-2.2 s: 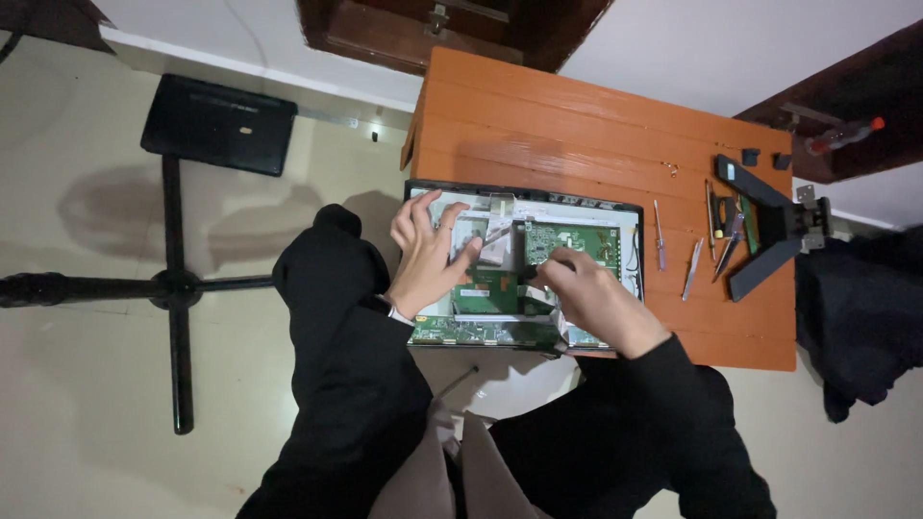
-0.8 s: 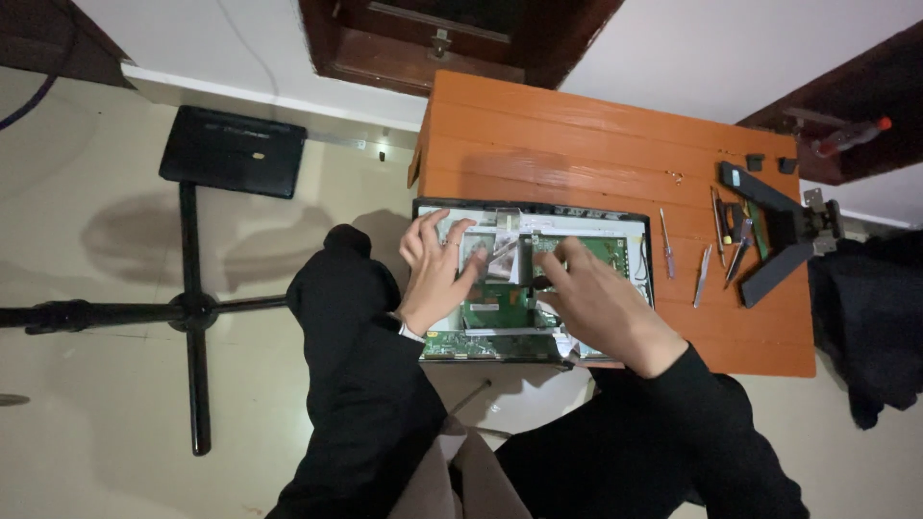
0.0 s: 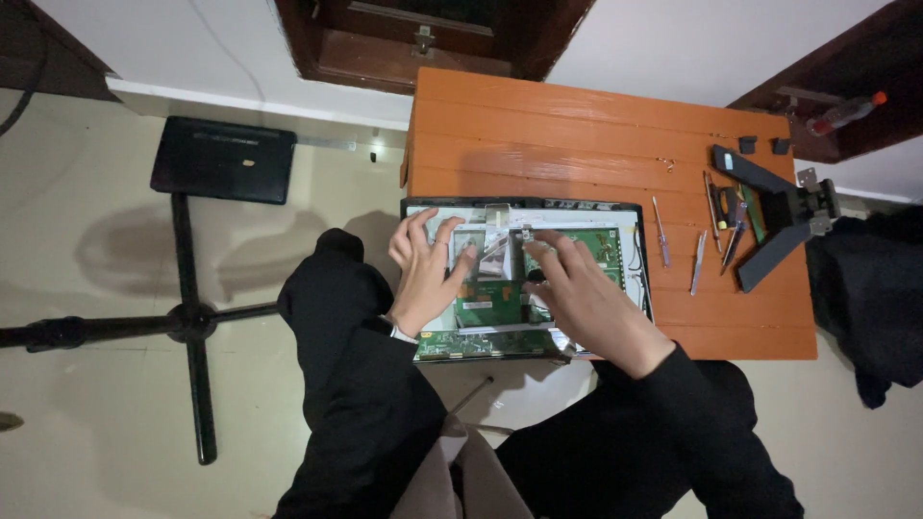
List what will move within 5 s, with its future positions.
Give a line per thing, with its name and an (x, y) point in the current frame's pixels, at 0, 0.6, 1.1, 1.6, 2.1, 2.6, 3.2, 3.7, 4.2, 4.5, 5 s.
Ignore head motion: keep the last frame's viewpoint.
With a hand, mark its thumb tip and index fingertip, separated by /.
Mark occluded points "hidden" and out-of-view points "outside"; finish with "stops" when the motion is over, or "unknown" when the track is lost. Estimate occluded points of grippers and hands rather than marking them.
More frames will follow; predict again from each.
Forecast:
black-handled screwdriver: (537, 277) (540, 276) (546, 274) (552, 272) (543, 284) (547, 271) (549, 263) (560, 270) (575, 262) (566, 266) (570, 249)
left hand: (472, 248)/(462, 223) (465, 249)/(472, 245) (462, 244)/(469, 241) (465, 245)/(471, 241) (463, 247)/(470, 241) (464, 245)/(469, 239) (458, 242)/(450, 217) (442, 230)/(443, 213) (411, 223)/(400, 204) (415, 216)/(409, 198) (418, 214)/(410, 196)
right hand: (547, 285)/(520, 254) (537, 281)/(508, 237) (546, 257)/(546, 237) (561, 273)/(548, 251) (545, 259)/(512, 229) (539, 272)/(555, 254) (556, 262)/(541, 252) (552, 266)/(556, 244) (588, 262)/(568, 257) (545, 257)/(563, 255) (560, 252)/(565, 244)

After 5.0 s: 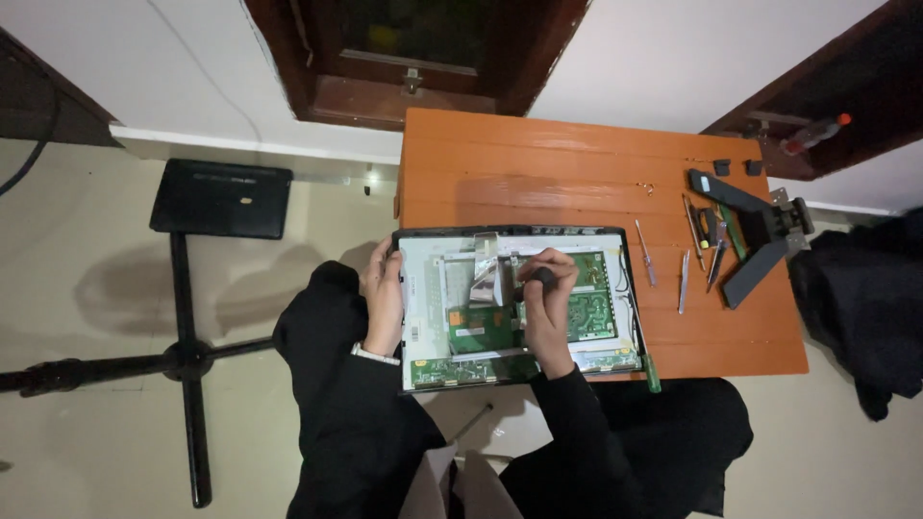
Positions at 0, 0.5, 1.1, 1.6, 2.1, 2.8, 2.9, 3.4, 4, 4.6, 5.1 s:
black-handled screwdriver: (541, 277) (520, 290) (508, 293) (521, 294) (531, 292) (549, 293) (557, 303) (519, 294) (520, 297) stops
opened monitor with green circuit boards: (518, 307) (498, 301) (491, 302) (493, 304) (490, 303) (495, 305) (494, 304) (498, 303) (509, 303) stops
right hand: (531, 280)/(536, 272) (532, 294)/(525, 275) (519, 296)/(511, 274) (537, 301)/(528, 277) (523, 298)/(540, 267) (551, 297)/(568, 266) (559, 300)/(571, 271) (498, 315)/(502, 311) stops

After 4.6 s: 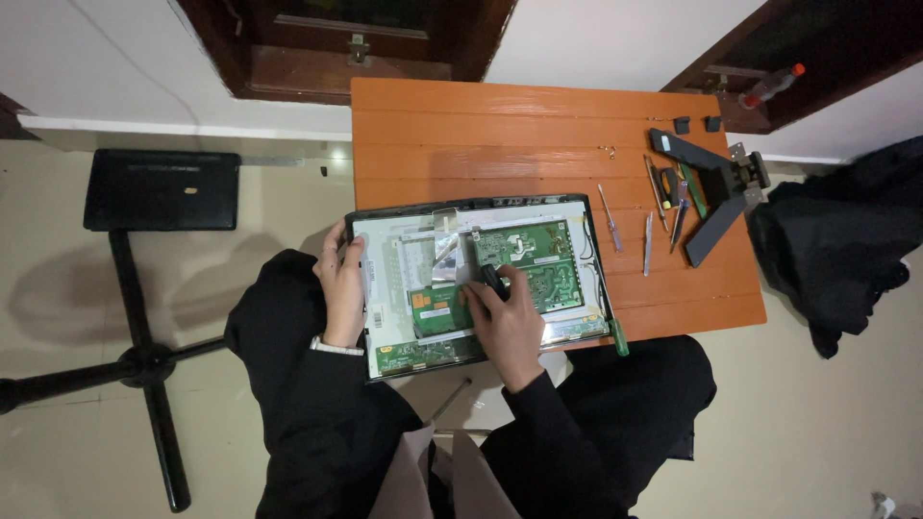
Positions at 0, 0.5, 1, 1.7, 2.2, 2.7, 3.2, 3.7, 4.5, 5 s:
black-handled screwdriver: (492, 278) (493, 282) (521, 281) (714, 293) (737, 307) (688, 265) (703, 269) (795, 332) (770, 304) (766, 305)
opened monitor with green circuit boards: (480, 287) (479, 287) (480, 288) (468, 290) (465, 282) (465, 280) (470, 276) stops
right hand: (468, 290)/(474, 290) (470, 292)/(474, 291) (497, 293)/(500, 289) (695, 290)/(693, 288) (738, 296)/(734, 301) (664, 266)/(668, 266) (687, 274)/(690, 267) (806, 326)/(831, 337) (776, 296)/(796, 302) (771, 301)/(790, 305)

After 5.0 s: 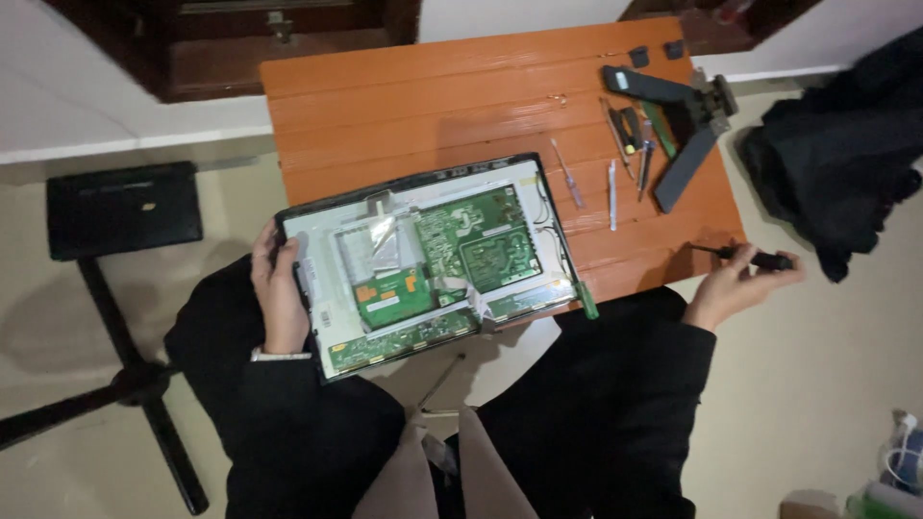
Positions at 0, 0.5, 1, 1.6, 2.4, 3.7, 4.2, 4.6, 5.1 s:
black-handled screwdriver: (753, 258) (762, 269) (483, 364) (474, 346) (487, 366) hidden hidden hidden (537, 302)
right hand: (758, 252)/(778, 256) (778, 262)/(799, 270) (467, 365)/(463, 334) (452, 350)/(464, 319) (465, 370)/(472, 346) unknown

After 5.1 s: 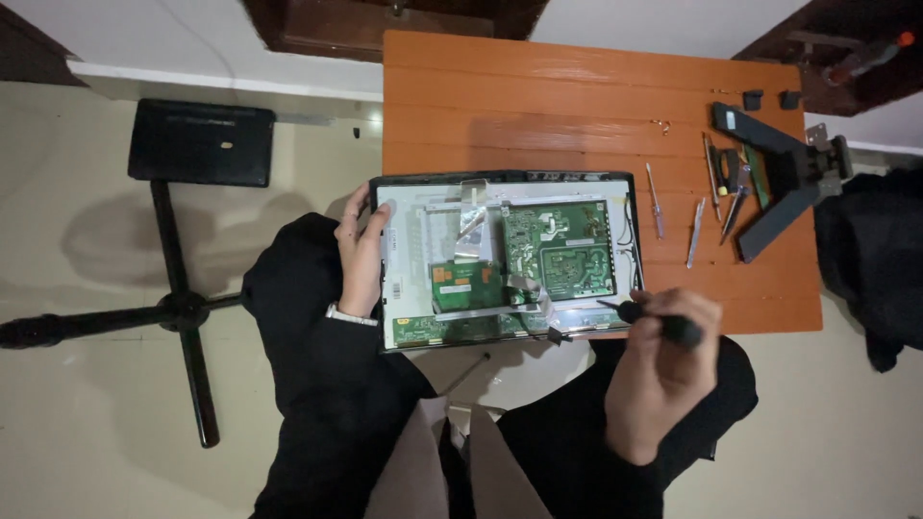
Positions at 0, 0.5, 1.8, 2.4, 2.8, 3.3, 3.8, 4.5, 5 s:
black-handled screwdriver: (656, 321) (554, 334) (536, 327) (697, 364) (716, 388) (721, 390) (723, 390) (703, 383) (550, 356)
left hand: (386, 205)/(373, 184) (386, 208)/(372, 187) (390, 209)/(370, 189) (512, 290)/(503, 275) (518, 281)/(505, 279) (513, 284)/(506, 277) (507, 272)/(511, 273) (429, 258)/(429, 246) (449, 276)/(455, 279)
right hand: (648, 310)/(651, 308) (545, 339)/(556, 324) (528, 335)/(537, 321) (736, 356)/(731, 353) (770, 378)/(762, 375) (761, 374)/(752, 370) (763, 376)/(755, 371) (740, 363)/(732, 360) (527, 348)/(520, 308)

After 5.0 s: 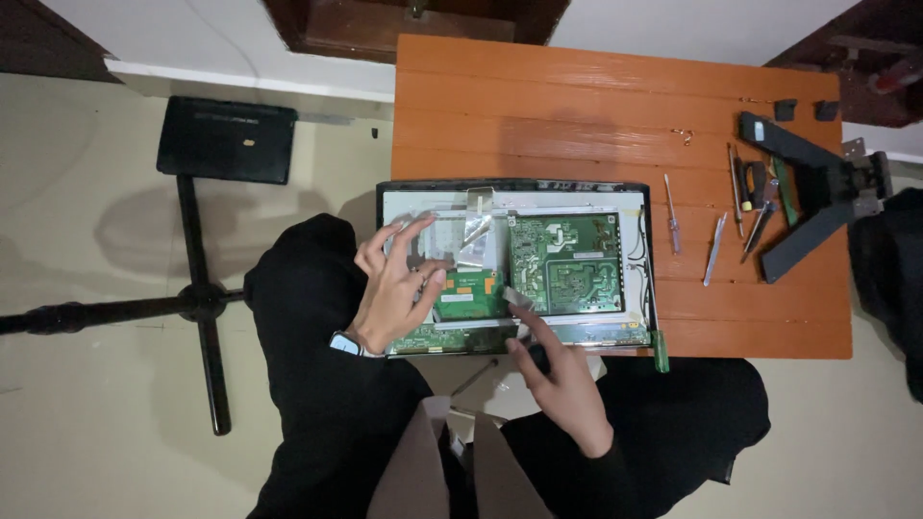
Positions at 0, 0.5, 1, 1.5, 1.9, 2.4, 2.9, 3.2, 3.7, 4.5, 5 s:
black-handled screwdriver: (537, 356) (511, 362) (517, 362) (497, 299) (491, 290) (492, 294) (492, 293) (506, 284) (546, 297) (707, 260) hidden
left hand: (439, 271)/(447, 275) (448, 269)/(438, 280) (440, 268)/(451, 265) (434, 256)/(410, 212) (432, 262)/(425, 222) (429, 265)/(426, 227) (430, 265)/(425, 227) (431, 266)/(425, 229) (422, 258)/(422, 228) (436, 249)/(434, 222) (438, 249)/(438, 221)
right hand: (513, 346)/(510, 306) (492, 359)/(493, 317) (493, 359)/(493, 321) (482, 300)/(478, 281) (484, 297)/(485, 286) (493, 304)/(484, 290) (496, 301)/(482, 288) (485, 294)/(492, 272) (555, 270)/(541, 312) (702, 242)/(709, 243) (665, 230)/(677, 237)

